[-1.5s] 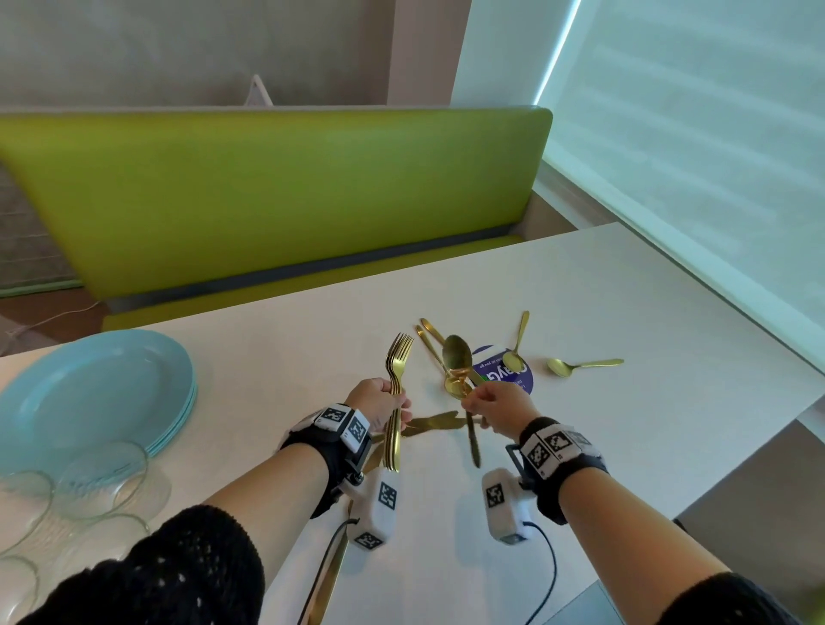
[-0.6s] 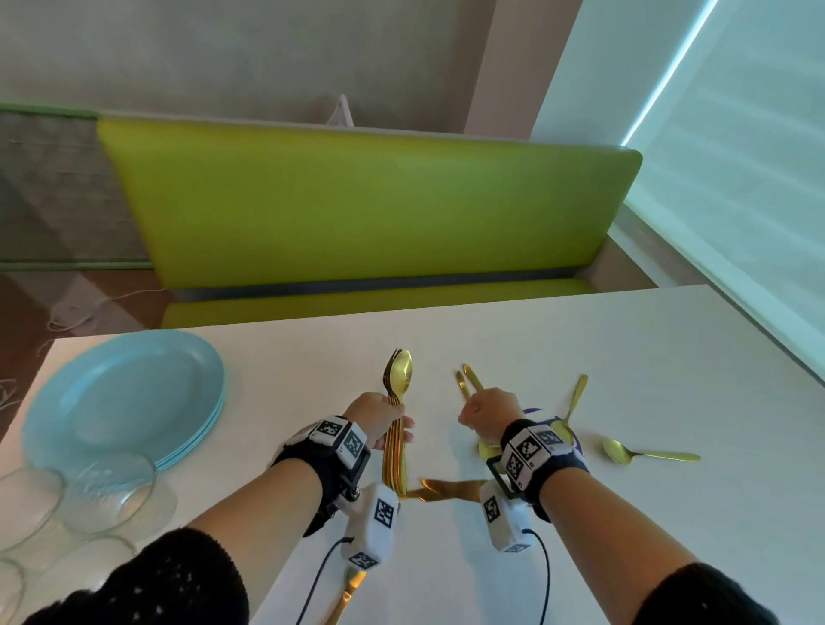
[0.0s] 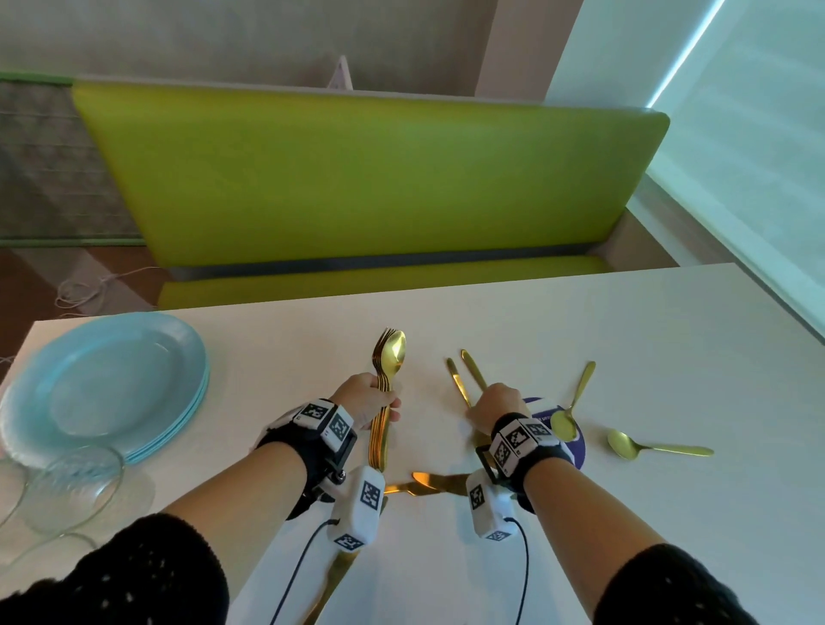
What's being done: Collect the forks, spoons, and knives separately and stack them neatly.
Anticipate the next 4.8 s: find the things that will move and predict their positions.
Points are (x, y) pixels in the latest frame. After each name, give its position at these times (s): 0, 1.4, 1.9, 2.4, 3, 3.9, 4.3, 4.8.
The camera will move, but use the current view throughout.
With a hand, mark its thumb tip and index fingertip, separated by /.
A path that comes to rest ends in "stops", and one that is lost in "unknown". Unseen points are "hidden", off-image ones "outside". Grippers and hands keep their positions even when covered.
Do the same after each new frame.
bunch of gold forks: (380, 399) (450, 444) (451, 439) (447, 403) (446, 395) (463, 389) (482, 402) (485, 410)
gold spoon: (467, 399) (457, 436) (457, 431) (456, 398) (454, 389) (471, 383) hidden hidden
gold spoon: (575, 401) (575, 401) (575, 401) (575, 401) (571, 399) (504, 386) (502, 401) hidden
left hand: (393, 390)/(396, 391) (473, 438)/(474, 443) (474, 441)/(463, 440) (461, 414)/(460, 403) (462, 393)/(463, 398) (476, 380)/(478, 385) (499, 396)/(497, 395) (502, 405)/(505, 411)
right hand: (479, 409)/(484, 410) (467, 416)/(465, 411) (463, 420)/(458, 409) (556, 383)/(549, 375) (584, 385)/(571, 386) (494, 395)/(498, 398) (496, 414)/(501, 415) (542, 411)/(539, 405)

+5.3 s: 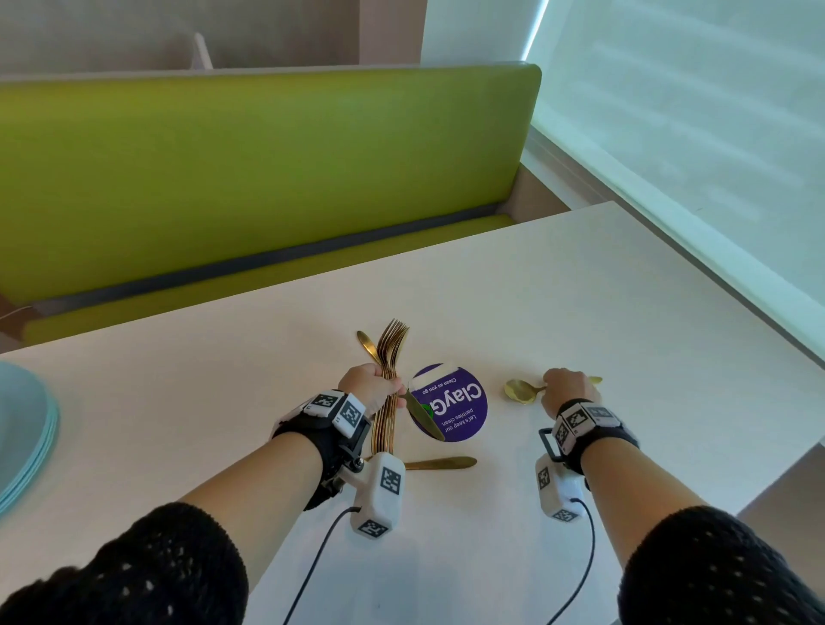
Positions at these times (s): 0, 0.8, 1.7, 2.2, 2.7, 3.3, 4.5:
bunch of gold forks: (385, 387) (376, 407) outside outside outside outside hidden
gold spoon: (549, 387) (445, 395) hidden hidden hidden hidden hidden
gold knife: (249, 581) (249, 581) (249, 581) (249, 581) (249, 581) (249, 581) outside
left hand: (400, 381)/(402, 382) (391, 400)/(392, 403) outside outside outside outside outside
right hand: (561, 391)/(551, 390) (449, 372)/(449, 385) outside outside outside outside outside

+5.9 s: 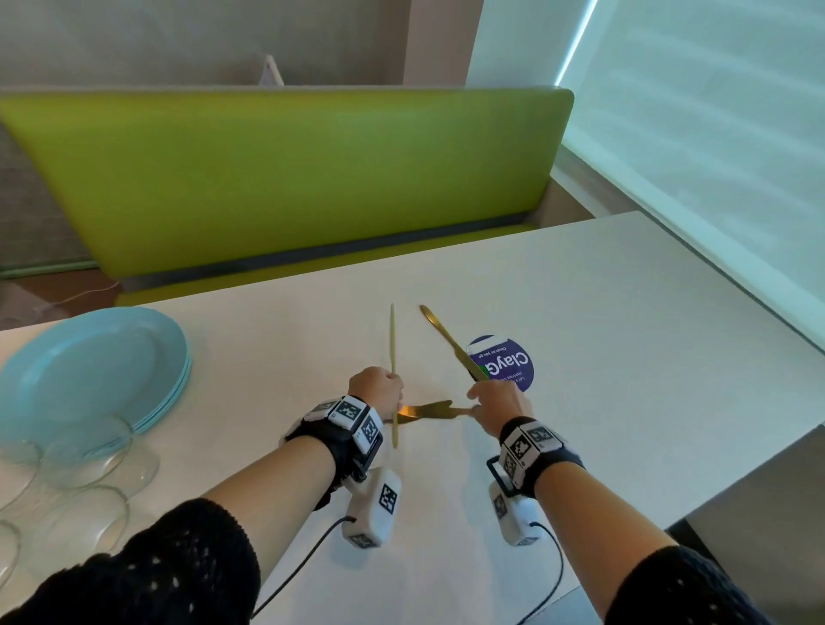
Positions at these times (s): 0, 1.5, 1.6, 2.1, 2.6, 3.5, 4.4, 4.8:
gold knife: (393, 376) (400, 357) (399, 355) (377, 345) (339, 338) (358, 341) (324, 369) (305, 373)
gold knife: (464, 411) (405, 354) (404, 352) (380, 340) (343, 331) hidden hidden hidden
gold knife: (456, 347) (456, 347) (456, 347) (456, 347) (450, 336) (384, 334) (328, 366) hidden
gold knife: (407, 414) (407, 414) (407, 414) (407, 414) (407, 414) (407, 414) (407, 414) (375, 421)
left hand: (396, 380)/(406, 395) (401, 363)/(413, 362) (399, 366)/(414, 365) (372, 358)/(386, 351) (336, 353)/(351, 344) (365, 372)/(368, 362) (320, 386)/(336, 379) (306, 385)/(317, 380)
right hand: (471, 403)/(467, 394) (405, 361)/(406, 369) (404, 360)/(403, 368) (423, 339)/(420, 354) (448, 337)/(455, 343) (379, 358)/(378, 363) (344, 398)/(341, 384) (366, 419)/(367, 415)

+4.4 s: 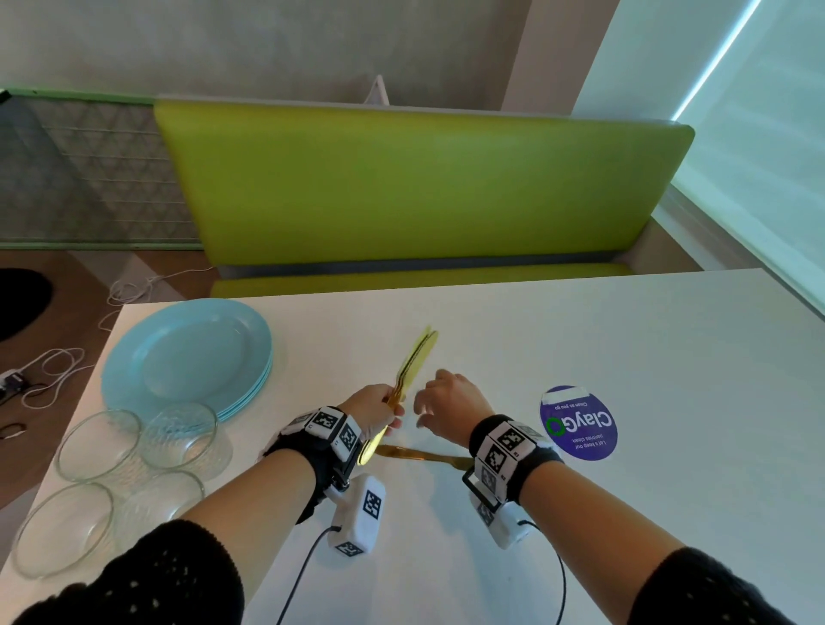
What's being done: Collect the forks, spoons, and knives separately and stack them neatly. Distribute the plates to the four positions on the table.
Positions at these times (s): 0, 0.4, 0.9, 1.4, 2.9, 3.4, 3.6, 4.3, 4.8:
gold knife: (396, 394) (376, 395) (368, 419) (318, 553) outside outside outside hidden hidden
gold knife: (441, 459) (434, 458) (432, 459) (316, 571) hidden hidden hidden hidden hidden
left hand: (389, 411)/(406, 407) (375, 406)/(387, 404) (371, 435)/(378, 425) (318, 601)/(325, 588) outside outside outside (97, 325)/(106, 306) (123, 379)/(124, 363)
right hand: (411, 429)/(410, 414) (429, 455)/(429, 449) (435, 469)/(429, 461) (373, 603)/(358, 598) outside outside outside (256, 383)/(276, 374) (250, 367)/(285, 344)

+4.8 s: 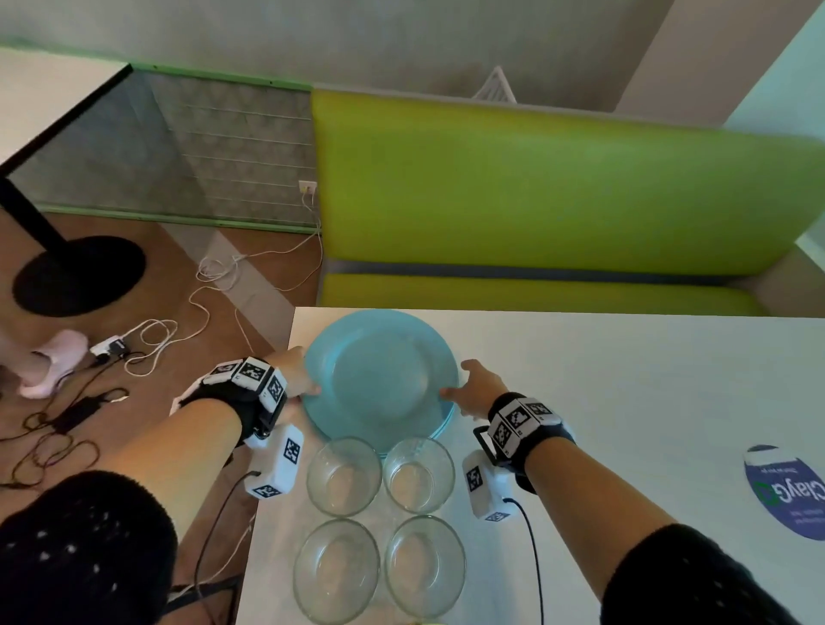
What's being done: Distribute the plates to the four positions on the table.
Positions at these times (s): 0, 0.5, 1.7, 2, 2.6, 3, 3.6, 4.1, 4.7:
light blue plate: (379, 378) (391, 326) outside outside outside outside outside stops
light blue plate: hidden hidden (605, 527) (562, 447) (531, 431) (535, 440) (642, 476) outside outside
left hand: (316, 391)/(308, 372) (325, 338)/(320, 306) (624, 546)/(587, 543) (545, 470)/(509, 462) (490, 445)/(464, 439) (494, 448)/(472, 442) (618, 471)/(587, 465) outside/(803, 495) outside/(802, 436)
right hand: (437, 392)/(460, 366) (454, 352)/(470, 328) outside outside outside outside outside outside outside

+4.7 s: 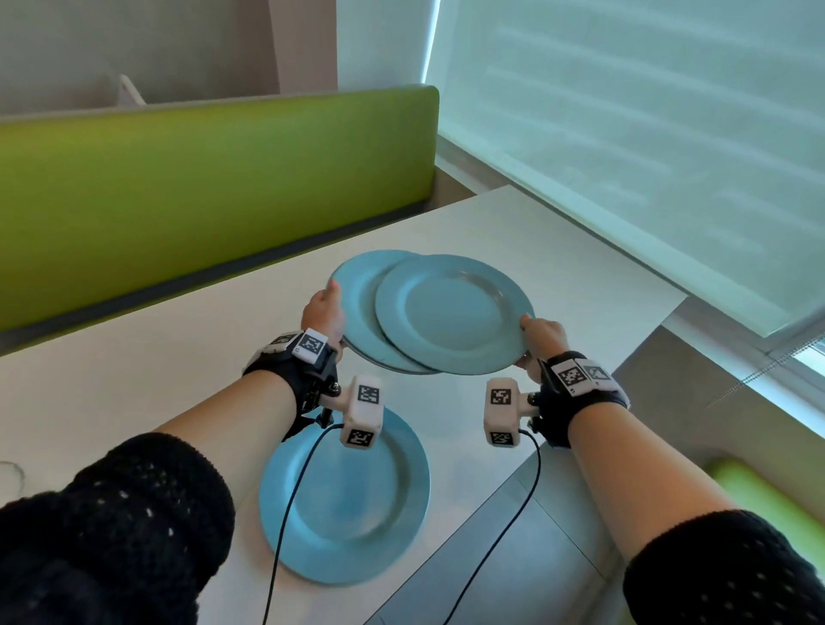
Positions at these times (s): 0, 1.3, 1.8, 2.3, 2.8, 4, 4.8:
light blue plate: (455, 313) (509, 374) (506, 374) (518, 369) stops
light blue plate: (374, 309) (372, 299) (375, 304) (359, 304) (296, 293) (251, 322) (269, 337)
light blue plate: hidden hidden hidden hidden (153, 290) (114, 301) (276, 275)
left hand: (332, 275)/(342, 293) (302, 284)/(303, 299) (304, 288)/(306, 302) (271, 276)/(289, 300) (59, 298)/(76, 309) (2, 317)/(23, 327) (185, 262)/(208, 277)
right hand: (519, 317)/(513, 322) (545, 396)/(543, 401) (541, 398)/(554, 405) (414, 307)/(414, 316) (359, 301)/(347, 303) (299, 331)/(304, 338) (346, 281)/(333, 283)

